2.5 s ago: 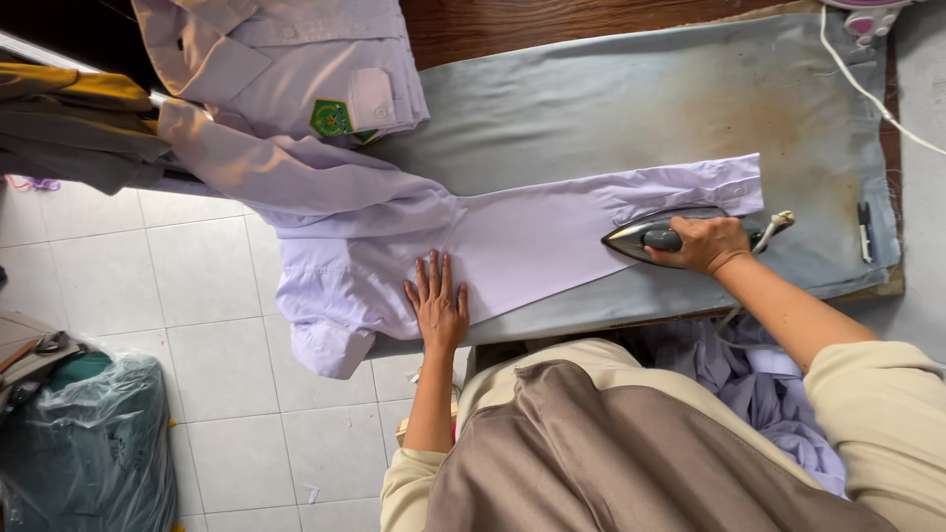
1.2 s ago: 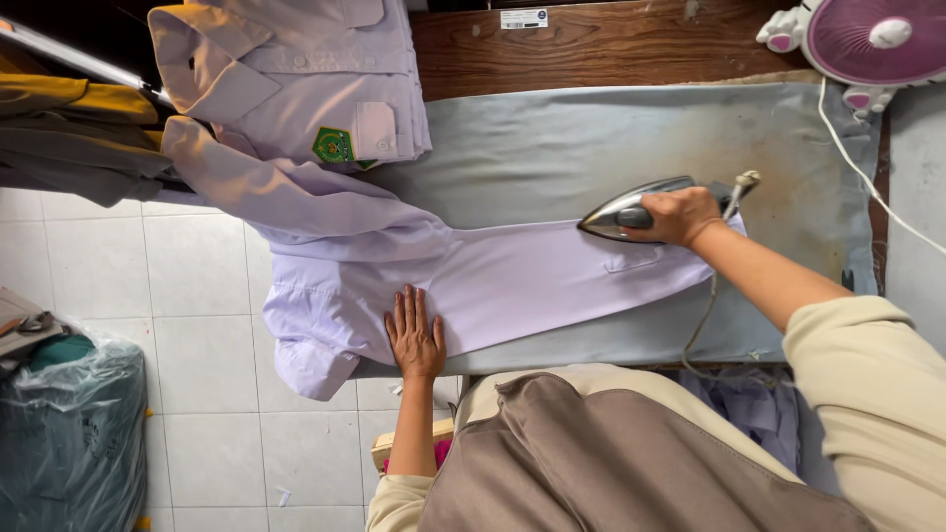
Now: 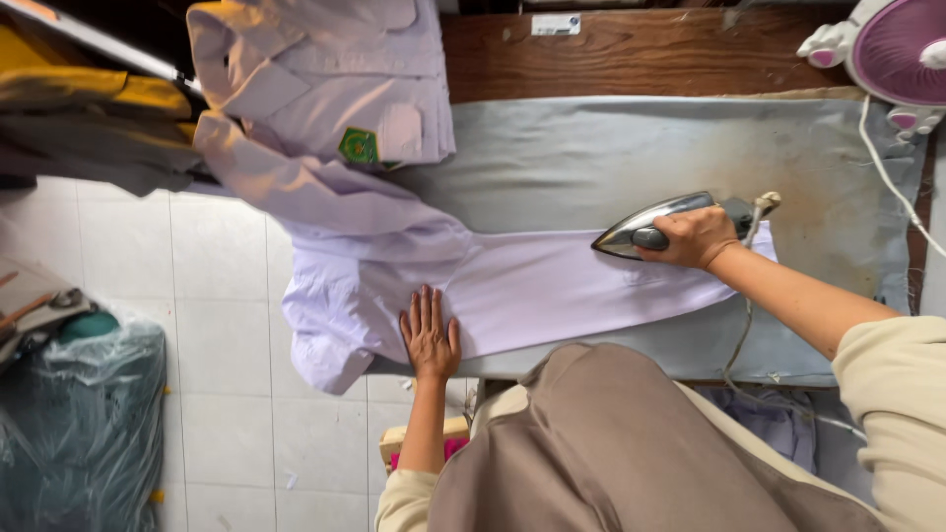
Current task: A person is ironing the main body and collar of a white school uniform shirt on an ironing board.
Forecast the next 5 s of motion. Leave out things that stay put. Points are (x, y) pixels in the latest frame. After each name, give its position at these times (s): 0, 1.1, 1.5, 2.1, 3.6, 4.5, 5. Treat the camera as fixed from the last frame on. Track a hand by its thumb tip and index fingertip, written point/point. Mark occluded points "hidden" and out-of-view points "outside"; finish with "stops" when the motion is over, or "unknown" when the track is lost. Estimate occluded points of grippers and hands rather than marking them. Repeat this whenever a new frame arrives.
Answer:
gray electric iron: (668, 231) (606, 249) (502, 325) (683, 324) (757, 292) (739, 331) (733, 214)
left hand: (456, 330)/(438, 299) (381, 387)/(375, 364) (317, 391)/(303, 368) (481, 341)/(481, 310) (493, 313)/(489, 279) (495, 315)/(491, 281) (502, 311)/(499, 280)
right hand: (636, 260)/(667, 239) (581, 277)/(612, 251) (469, 356)/(491, 337) (653, 329)/(700, 322) (792, 278)/(805, 303) (749, 323)/(774, 343) (698, 241)/(715, 228)

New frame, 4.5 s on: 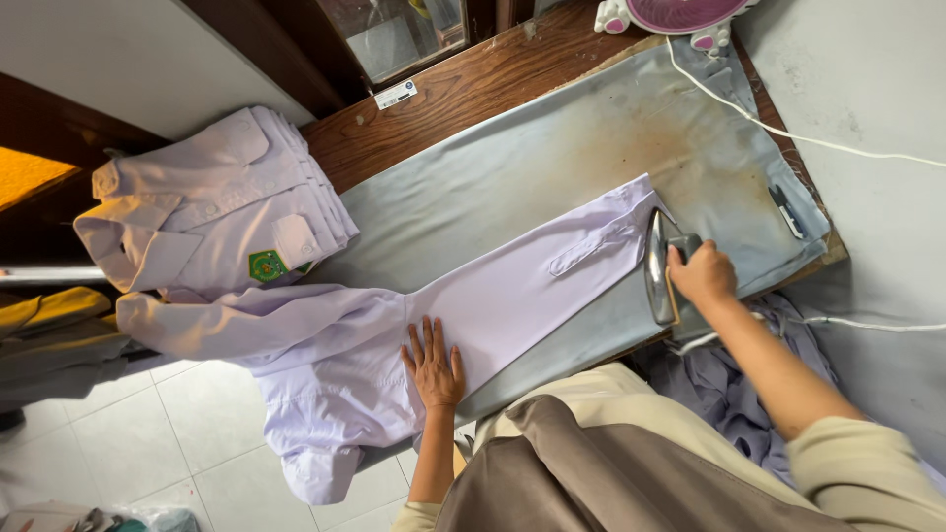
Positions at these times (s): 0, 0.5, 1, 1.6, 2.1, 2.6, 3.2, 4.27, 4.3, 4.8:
gray electric iron: (670, 270) (606, 178) (631, 166) (620, 145) (521, 246) (450, 301) (493, 346) (726, 230) (730, 221) (720, 174)
white long-sleeved uniform shirt: (377, 355) (377, 355) (377, 355) (377, 355) (377, 355) (362, 359) (361, 348) (332, 413) (324, 428) (258, 313)
left hand: (456, 357)/(438, 329) (459, 350)/(444, 325) (459, 348)/(442, 323) (459, 381)/(433, 361) (444, 430)/(441, 414) (384, 437)/(376, 457) (386, 428)/(385, 433) (290, 524)/(299, 521) outside outside
right hand: (673, 260)/(703, 267) (590, 213)/(600, 196) (618, 196)/(635, 170) (600, 162)/(619, 145) (506, 272)/(521, 239) (449, 330)/(457, 305) (472, 376)/(502, 354) (709, 212)/(744, 213) (716, 200)/(752, 204) (705, 164)/(748, 143)

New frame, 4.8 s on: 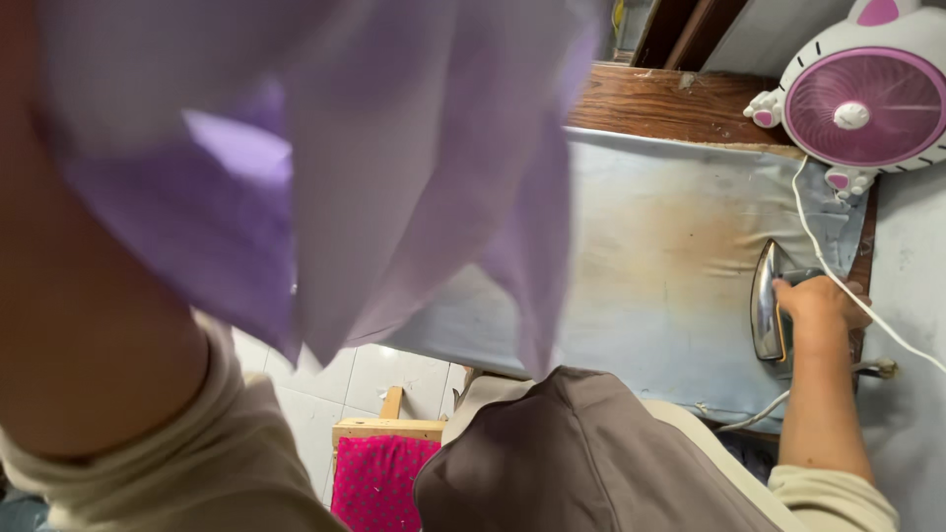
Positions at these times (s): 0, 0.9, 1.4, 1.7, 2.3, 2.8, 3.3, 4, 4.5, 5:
white long-sleeved uniform shirt: (340, 163) (555, 204) (570, 218) (559, 225) (556, 240) (566, 234) (543, 212) (558, 234) (553, 208) (587, 151)
left hand: (192, 390)/(160, 376) (505, 256)/(476, 254) (490, 254)/(483, 255) (425, 319)/(423, 330) (440, 317)/(464, 279) (354, 159)/(369, 147) (421, 259)/(386, 267) (412, 293)/(393, 289) (346, 236)/(360, 244) (306, 209)/(310, 225)
right hand: (775, 287)/(831, 296) (600, 282)/(609, 288) (614, 357)/(617, 358) (636, 418)/(646, 364) (652, 371)/(646, 361) (791, 181)/(758, 193) (657, 270)/(652, 274) (761, 331)/(763, 330) (777, 184)/(768, 195) (873, 243)/(872, 223)

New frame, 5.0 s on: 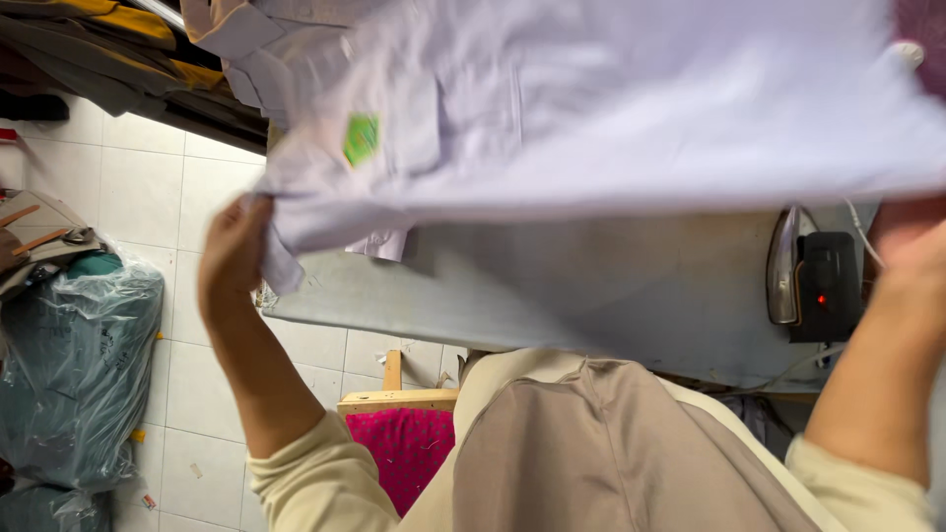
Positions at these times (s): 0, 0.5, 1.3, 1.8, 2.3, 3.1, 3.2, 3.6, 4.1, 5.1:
white long-sleeved uniform shirt: (591, 111) (580, 207) (572, 209) (569, 202) (581, 202) (572, 198) (574, 198) (562, 203) (555, 196) outside
left hand: (267, 206)/(275, 224) (366, 313)/(392, 302) (378, 269)/(359, 239) (355, 265)/(348, 259) (327, 467)/(327, 458) (409, 209)/(344, 183) (409, 209)/(355, 182) (322, 170)/(303, 176) (330, 220)/(330, 214) (220, 496)/(254, 501)
right hand: (911, 210)/(911, 186) (710, 356)/(729, 365) (641, 294)/(647, 293) (542, 260)/(543, 261) (653, 367)/(655, 373) (611, 185)/(614, 190) (624, 185)/(629, 187) (704, 391)/(695, 392) (640, 252)/(651, 243) unknown

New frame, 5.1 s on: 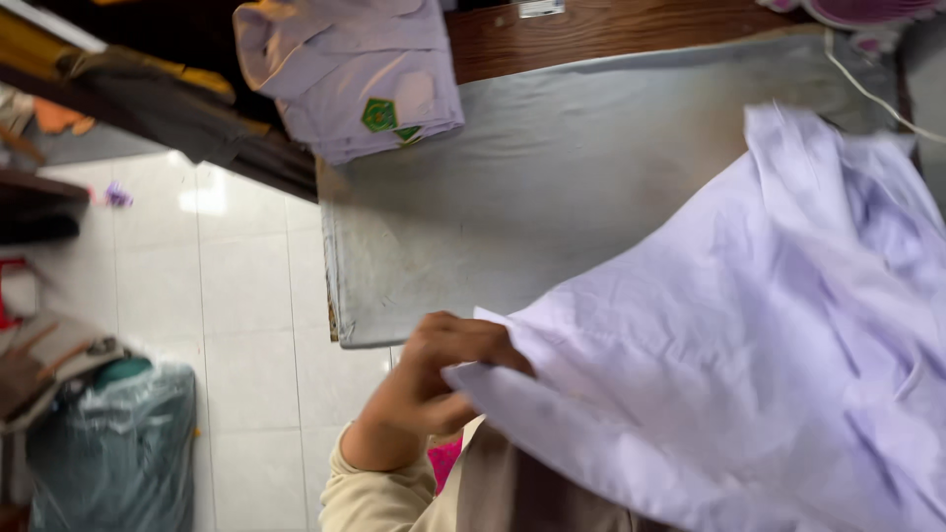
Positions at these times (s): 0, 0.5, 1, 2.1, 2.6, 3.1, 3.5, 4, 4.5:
gray electric iron: (858, 170) (858, 170) (858, 170) (680, 167) (668, 154) (662, 166) (691, 173) (600, 167) (673, 157)
white long-sleeved uniform shirt: (746, 347) (632, 274) (612, 240) (600, 234) (599, 232) (599, 240) (598, 239) (594, 232) (602, 244)
left hand: (502, 378)/(525, 386) (485, 197)/(472, 210) (498, 191)/(490, 204) (502, 198)/(490, 206) (555, 207)/(544, 203) (546, 202)/(542, 205) (537, 201)/(536, 208) (547, 212)/(544, 225) (538, 220)/(539, 227)

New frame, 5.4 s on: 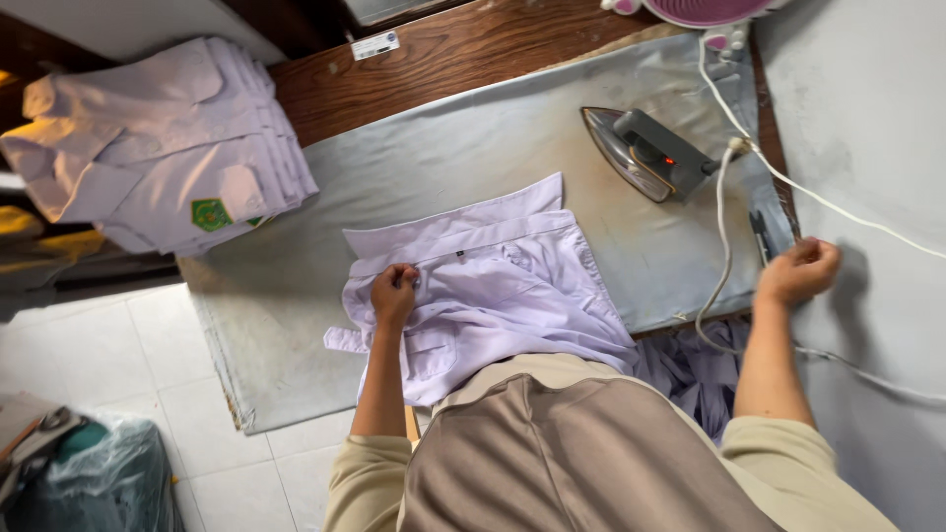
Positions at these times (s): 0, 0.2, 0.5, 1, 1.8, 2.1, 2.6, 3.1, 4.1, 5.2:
gray electric iron: (647, 154) (647, 154) (647, 154) (647, 154) (647, 154) (647, 154) (647, 154) (647, 154) (622, 153) (389, 228)
white long-sleeved uniform shirt: (480, 296) (481, 298) (483, 293) (480, 294) (478, 294) (478, 295) (477, 295) (477, 295) (476, 289) (450, 287)
small black thread snips: (761, 236) (766, 240) (774, 233) (452, 259) (433, 265) (431, 264) (574, 281) (787, 223) hidden hidden
left hand: (410, 281)/(416, 281) (415, 277)/(419, 277) (415, 276)/(421, 277) (421, 268)/(424, 275) (421, 270)/(424, 276) (423, 271)/(425, 278) (317, 348)/(316, 346) (409, 468)/(356, 501) (373, 279)/(369, 293) (357, 285)/(355, 284)
right hand: (801, 241)/(802, 246) (765, 243)/(781, 239) (786, 253)/(789, 245) (451, 274)/(468, 262) (432, 279)/(448, 270) (429, 275)/(445, 269) (582, 308)/(581, 286) (781, 232)/(796, 234) (589, 147)/(637, 146) (365, 256)/(397, 229)

